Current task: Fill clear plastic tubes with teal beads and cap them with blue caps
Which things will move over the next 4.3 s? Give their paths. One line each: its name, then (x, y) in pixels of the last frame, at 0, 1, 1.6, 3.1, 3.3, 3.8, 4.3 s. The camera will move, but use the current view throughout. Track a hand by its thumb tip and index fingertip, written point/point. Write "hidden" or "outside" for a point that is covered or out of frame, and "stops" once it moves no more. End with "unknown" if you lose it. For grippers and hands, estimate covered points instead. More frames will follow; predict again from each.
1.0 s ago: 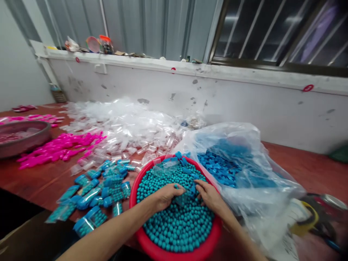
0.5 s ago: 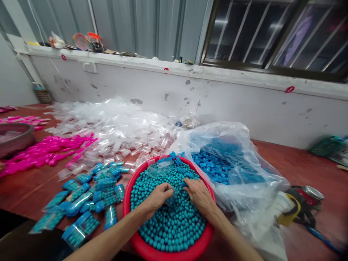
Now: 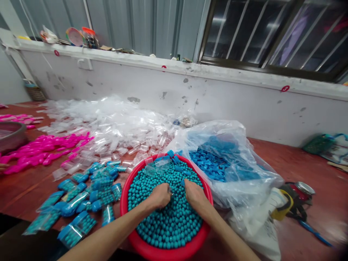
clear plastic tube: (169, 197) (171, 199) (168, 199) (171, 205) (170, 205) (140, 204) (106, 203)
blue cap: (180, 185) (175, 190) (172, 189) (172, 191) (171, 191) (138, 199) (98, 209)
left hand: (174, 196)/(172, 194) (178, 191)/(177, 185) (174, 187)/(174, 184) (175, 192)/(176, 188) (174, 193)/(175, 190) (118, 174)/(119, 164) (151, 182)/(155, 174)
right hand: (187, 186)/(182, 185) (180, 191)/(171, 192) (176, 189)/(169, 187) (165, 209)/(171, 185) (163, 212)/(170, 186) (176, 190)/(173, 182) (177, 180)/(177, 181)

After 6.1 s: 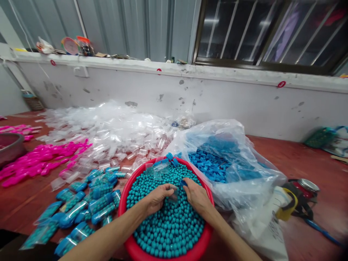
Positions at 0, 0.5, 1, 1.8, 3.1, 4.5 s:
clear plastic tube: (172, 192) (168, 189) (158, 200) (170, 197) (167, 200) (169, 202)
blue cap: (183, 183) (186, 185) (184, 186) (185, 183) (173, 188) (172, 191)
left hand: (176, 193)/(178, 190) (170, 187)/(170, 182) (154, 201)/(157, 197) (179, 193)/(175, 197) (172, 193)/(172, 193) (173, 196)/(174, 188)
right hand: (186, 186)/(183, 181) (188, 187)/(185, 182) (188, 188)/(184, 184) (184, 184)/(182, 184) (178, 194)/(173, 184) (174, 190)/(172, 193)

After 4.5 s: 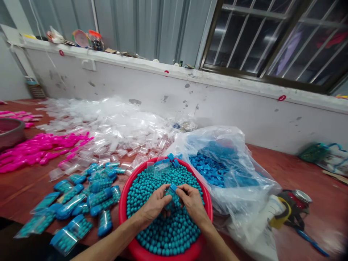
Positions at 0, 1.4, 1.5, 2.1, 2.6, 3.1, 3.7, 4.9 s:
clear plastic tube: (170, 200) (167, 205) (168, 204) (170, 200) (168, 209) (135, 189) hidden (99, 204)
blue cap: (172, 190) (170, 195) (170, 196) (173, 191) (168, 194) (141, 183) hidden (107, 198)
left hand: (173, 195)/(174, 188) (174, 197)/(174, 192) (173, 195)/(174, 191) (174, 195)/(173, 185) (172, 197)/(174, 194) (140, 186)/(143, 176) (150, 169)/(153, 162) (167, 196)/(164, 191)
right hand: (175, 189)/(172, 192) (176, 199)/(172, 206) (177, 200)/(173, 204) (174, 198)/(171, 188) (159, 216)/(166, 194) (168, 205)/(168, 187) (159, 181)/(155, 177) (174, 198)/(171, 189)

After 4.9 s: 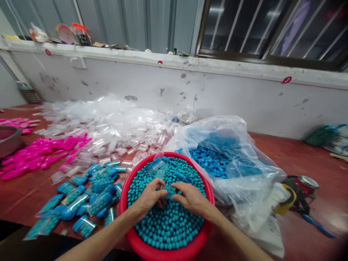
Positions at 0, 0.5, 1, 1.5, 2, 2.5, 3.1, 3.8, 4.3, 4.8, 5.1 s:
clear plastic tube: (167, 191) (161, 195) (175, 190) (175, 190) (175, 189) (171, 197) (169, 199) (170, 203) (149, 198) (122, 204) (105, 207)
blue cap: (180, 176) (181, 175) (189, 174) (189, 177) (182, 180) (175, 187) (173, 191) (171, 189) (153, 191) (127, 196) (112, 199)
blue cap: hidden hidden hidden hidden hidden hidden hidden hidden hidden (172, 161) (175, 175)
left hand: (167, 192)/(165, 187) (163, 202)/(162, 203) (181, 193)/(180, 190) (174, 194)/(171, 195) (182, 188)/(179, 188) (177, 194)/(177, 184) (176, 195)/(176, 187) (174, 193)/(175, 187) (151, 193)/(154, 184) (152, 178)/(152, 173) (163, 180)/(163, 172)
right hand: (175, 193)/(171, 184) (180, 183)/(178, 177) (188, 176)/(186, 171) (187, 184)/(184, 185) (185, 183)/(181, 177) (180, 186)/(174, 191) (181, 195)/(177, 186) (163, 214)/(170, 184) (162, 221)/(165, 187) (173, 163)/(172, 159) (178, 176)/(178, 172)

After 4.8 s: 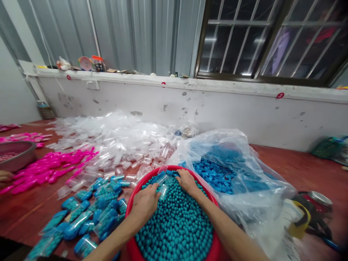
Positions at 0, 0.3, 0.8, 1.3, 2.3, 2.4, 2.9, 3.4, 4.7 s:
clear plastic tube: (127, 221) (110, 224) stops
blue cap: (133, 212) (117, 215) stops
clear plastic tube: (163, 191) (168, 190) hidden hidden hidden hidden hidden (177, 208) (176, 216)
blue cap: (176, 175) (180, 190) hidden hidden hidden hidden hidden (188, 194) (181, 206)
left hand: (157, 192)/(158, 188) (168, 196)/(167, 186) (161, 204)/(162, 205) (177, 204)/(179, 205) (180, 205)/(179, 204) (182, 204)/(180, 205) (186, 197)/(184, 198) (184, 204)/(182, 204) (179, 207)/(179, 207)
right hand: (177, 177)/(176, 173) (183, 191)/(183, 187) (174, 209)/(173, 210) (187, 197)/(183, 195) (188, 196)/(188, 199) (187, 196)/(187, 202) (191, 195)/(188, 197) (189, 194)/(184, 191) (186, 204)/(186, 210)

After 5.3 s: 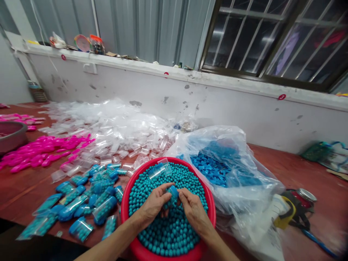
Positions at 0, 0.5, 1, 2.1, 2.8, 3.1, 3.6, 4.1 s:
clear plastic tube: (169, 202) (170, 203) (172, 203) (104, 209) (110, 211) (110, 211) (110, 211) hidden
blue cap: (173, 192) (173, 193) (171, 189) (97, 219) (100, 218) (100, 218) (100, 218) hidden
clear plastic tube: (158, 171) (158, 171) (158, 171) (155, 173) (166, 200) (165, 200) (171, 193) (176, 215)
left hand: (174, 194)/(175, 185) (175, 195)/(176, 188) (174, 193)/(175, 182) (111, 177)/(111, 168) (163, 200)/(165, 203) (165, 195)/(168, 198) (170, 195)/(173, 188) (161, 174)/(156, 180)
right hand: (179, 192)/(176, 203) (182, 198)/(178, 186) (166, 214)/(172, 182) (162, 174)/(159, 171) (169, 201)/(170, 200) (171, 202)/(171, 203) (176, 198)/(175, 204) (175, 206)/(172, 213)

